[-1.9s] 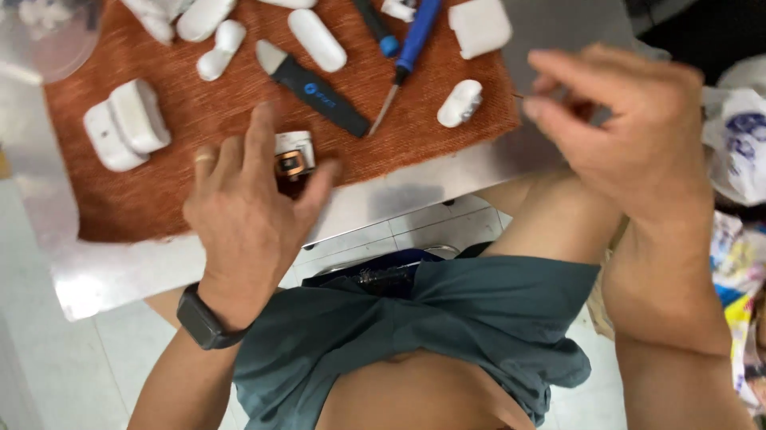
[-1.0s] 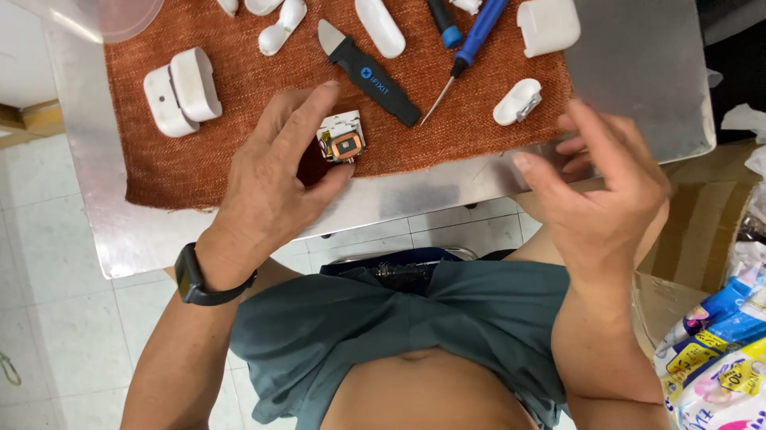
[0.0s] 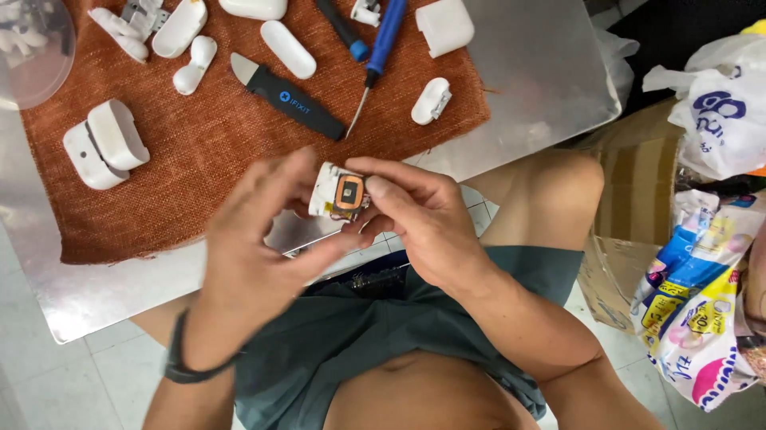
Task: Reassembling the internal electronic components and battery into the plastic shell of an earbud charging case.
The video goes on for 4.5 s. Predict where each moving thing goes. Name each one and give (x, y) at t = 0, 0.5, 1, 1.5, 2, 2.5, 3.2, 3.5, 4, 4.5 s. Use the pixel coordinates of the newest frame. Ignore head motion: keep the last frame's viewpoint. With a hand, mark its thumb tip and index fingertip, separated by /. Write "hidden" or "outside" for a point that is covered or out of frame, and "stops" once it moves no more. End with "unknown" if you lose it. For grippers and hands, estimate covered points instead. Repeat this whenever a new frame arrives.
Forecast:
internal charging assembly with copper coil and battery: (340, 193) (277, 164) (327, 155) (329, 152) (313, 155) (312, 159) (276, 190) (272, 189) (269, 186) (277, 186)
white case lid with metal hinge: (431, 102) (431, 102) (431, 102) (426, 113) (412, 113) (384, 113) (300, 184) (282, 198) (281, 187) (294, 179)
left hand: (359, 237)/(313, 156) (292, 195)/(247, 129) (338, 184)/(298, 122) (337, 182)/(306, 122) (330, 179)/(291, 118) (335, 184)/(297, 132) (293, 233)/(252, 175) (286, 234)/(248, 170) (286, 232)/(236, 164) (294, 231)/(246, 160)
right hand: (371, 187)/(350, 165) (489, 72)/(486, 48) (410, 129)/(452, 74) (419, 128)/(439, 93) (412, 128)/(411, 90) (397, 128)/(374, 88) (312, 205)/(285, 148) (293, 217)/(257, 162) (285, 213)/(260, 147) (308, 218)/(287, 142)

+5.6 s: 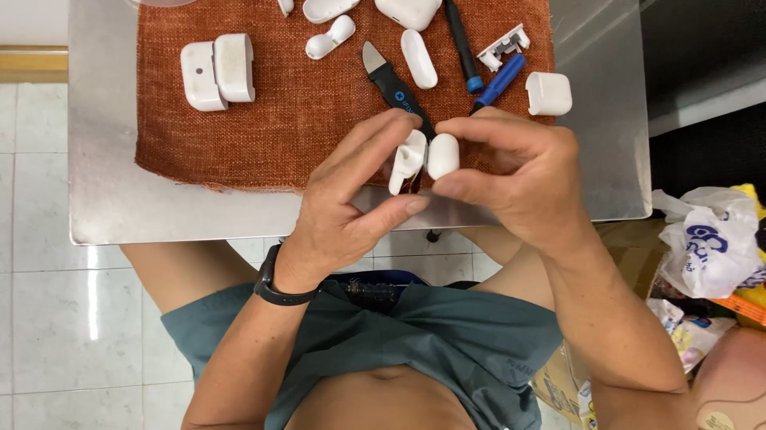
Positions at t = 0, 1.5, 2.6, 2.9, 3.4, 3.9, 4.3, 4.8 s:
internal charging assembly with copper coil and battery: (408, 162) (394, 155) (366, 182) (365, 176) (374, 165) stops
white case lid with metal hinge: (443, 156) (429, 141) (399, 174) (410, 166) (417, 151) (402, 165) (403, 170) (400, 174)
left hand: (421, 200)/(407, 123) (389, 170)/(389, 116) (348, 146)/(387, 140) (348, 150)/(390, 136) (387, 193)/(388, 121) (386, 172)/(385, 124) (387, 178)/(382, 125) (388, 179)/(380, 126)
right hand: (433, 186)/(442, 128) (430, 121)/(427, 141) (409, 219)/(387, 137) (421, 209)/(400, 131) (424, 189)/(413, 121) (397, 202)/(387, 132) (396, 180)/(386, 151) (389, 178)/(386, 150)

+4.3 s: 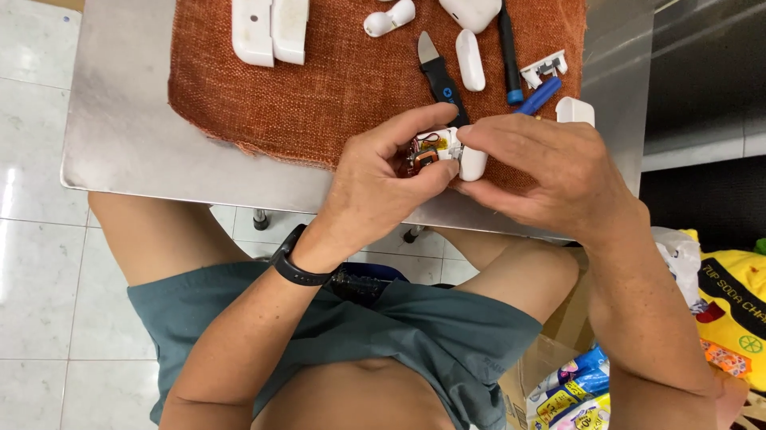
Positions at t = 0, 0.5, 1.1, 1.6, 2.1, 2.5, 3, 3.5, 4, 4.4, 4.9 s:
white case lid with metal hinge: (472, 160) (469, 163) (469, 155) (466, 162) (469, 161) (469, 167) (472, 167) (474, 163) (481, 151) (486, 151) (476, 144)
left hand: (450, 165)/(454, 112) (448, 167)/(451, 114) (449, 161)/(454, 121) (449, 160)/(454, 116) (451, 166)/(453, 117) (453, 165)/(456, 121) (456, 167)/(457, 133) (458, 169)/(459, 134) (461, 170)/(460, 133) (460, 173)/(458, 124) (455, 153)/(457, 127)
right hand: (458, 169)/(462, 138) (454, 166)/(463, 137) (457, 176)/(466, 130) (447, 178)/(464, 140) (453, 174)/(465, 130) (453, 183)/(466, 145) (456, 172)/(466, 147) (466, 162)/(475, 138) (469, 159)/(486, 133) (474, 145)/(492, 129) (461, 156)/(486, 123)

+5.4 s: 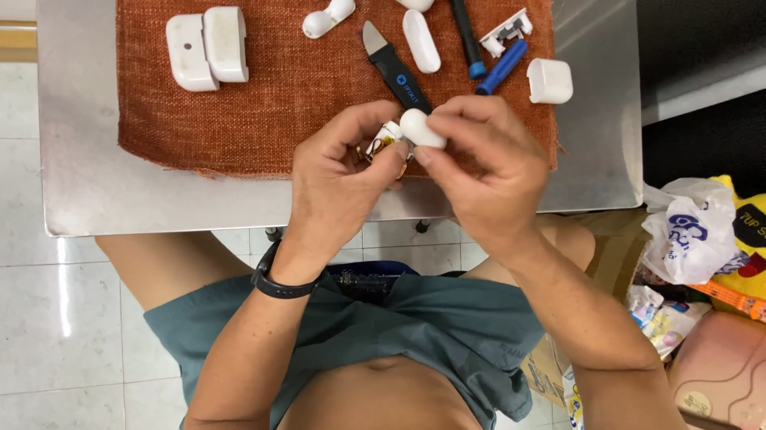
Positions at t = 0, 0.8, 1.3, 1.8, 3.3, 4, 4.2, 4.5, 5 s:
internal charging assembly with copper coil and battery: (385, 142) (389, 143) (391, 137) (391, 127) (399, 103) (412, 98) (415, 105) (430, 108) (435, 120)
white case lid with metal hinge: (421, 129) (416, 122) (429, 114) (495, 134) hidden (507, 134) stops
white hollow charging case shell: (549, 81) (549, 81) (549, 81) (549, 81) (476, 123) (421, 152) (428, 153) (441, 143) (452, 153)
left hand: (404, 142)/(401, 114) (402, 148)/(398, 106) (392, 139)/(387, 99) (390, 142)/(382, 94) (397, 120)/(377, 56) (409, 113)/(383, 55) (408, 120)/(377, 63) (425, 132)/(409, 80) (428, 143)/(419, 107)
right hand: (418, 140)/(431, 116) (416, 136)/(430, 114) (435, 129)/(445, 102) (498, 138)/(504, 129) (447, 142)/(488, 85) (450, 150)/(395, 140) (455, 153)/(400, 127) (445, 162)/(418, 106) (455, 172)/(430, 103)

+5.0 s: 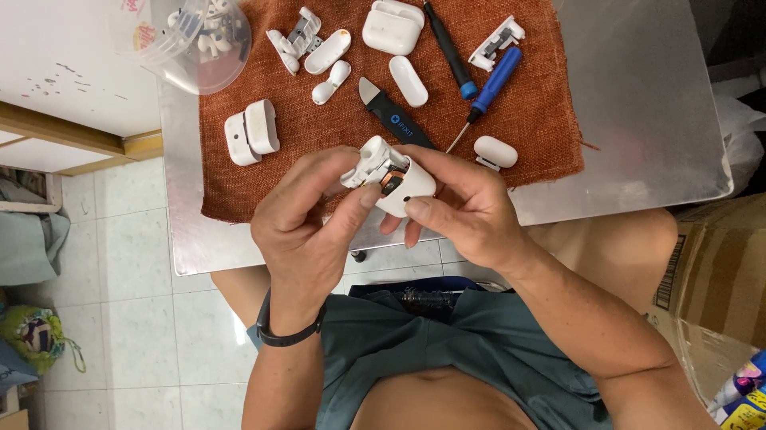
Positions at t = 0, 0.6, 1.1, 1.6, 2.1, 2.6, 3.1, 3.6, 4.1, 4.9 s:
internal charging assembly with copper coil and battery: (376, 167) (390, 166) (388, 168) (390, 171) (384, 170) (378, 169) (352, 163) (328, 158) stops
white hollow charging case shell: (408, 189) (415, 182) (403, 187) (407, 186) (395, 186) (399, 176) (394, 178) (401, 164) (400, 129) (439, 179)
tiny white round button: hidden hidden hidden hidden hidden hidden hidden hidden (381, 171) (414, 183)
left hand: (374, 187)/(357, 161) (381, 191)/(382, 159) (425, 203)/(389, 151) (428, 198)/(395, 156) (405, 208)/(383, 158) (376, 186)/(375, 153) (368, 178)/(376, 147) (305, 162)/(312, 142) (310, 197)/(312, 188) (403, 185)/(412, 189)
right hand: (406, 207)/(387, 147) (424, 190)/(407, 133) (433, 189)/(406, 143) (434, 188)/(409, 144) (404, 201)/(400, 149) (403, 188)/(399, 147) (404, 179)/(397, 150) (406, 165)/(408, 133) (410, 126)/(400, 94) (454, 194)/(453, 149)

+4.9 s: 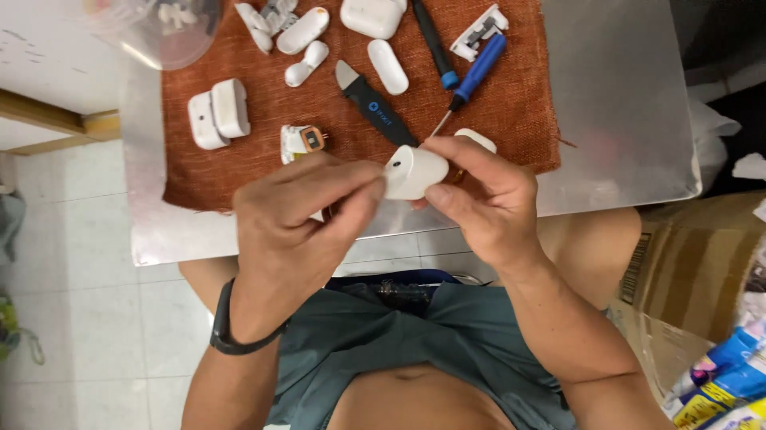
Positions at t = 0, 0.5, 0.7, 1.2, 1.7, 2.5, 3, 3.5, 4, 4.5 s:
internal charging assembly with copper coil and battery: (303, 143) (303, 143) (303, 143) (303, 143) (303, 143) (303, 143) (303, 143) (295, 156) (371, 193) (375, 192)
white hollow charging case shell: (414, 173) (413, 207) (402, 201) (408, 182) (423, 181) (449, 194) (464, 164) (442, 154) (426, 163) (422, 172)
left hand: (373, 179)/(383, 183) (389, 245)/(396, 227) (383, 242)/(382, 230) (391, 214)/(395, 237) (403, 207)/(426, 198) (409, 218)/(430, 212) (296, 195)/(278, 123) (298, 180)/(276, 116) (357, 221)/(347, 140) (365, 219)/(363, 138)
right hand: (429, 190)/(429, 142) (422, 223)/(424, 175) (411, 213)/(418, 163) (421, 200)/(422, 146) (434, 200)/(439, 142) (488, 208)/(460, 143) (490, 191)/(489, 120) (466, 180)/(461, 113) (451, 183)/(444, 123) (445, 204)/(441, 133)

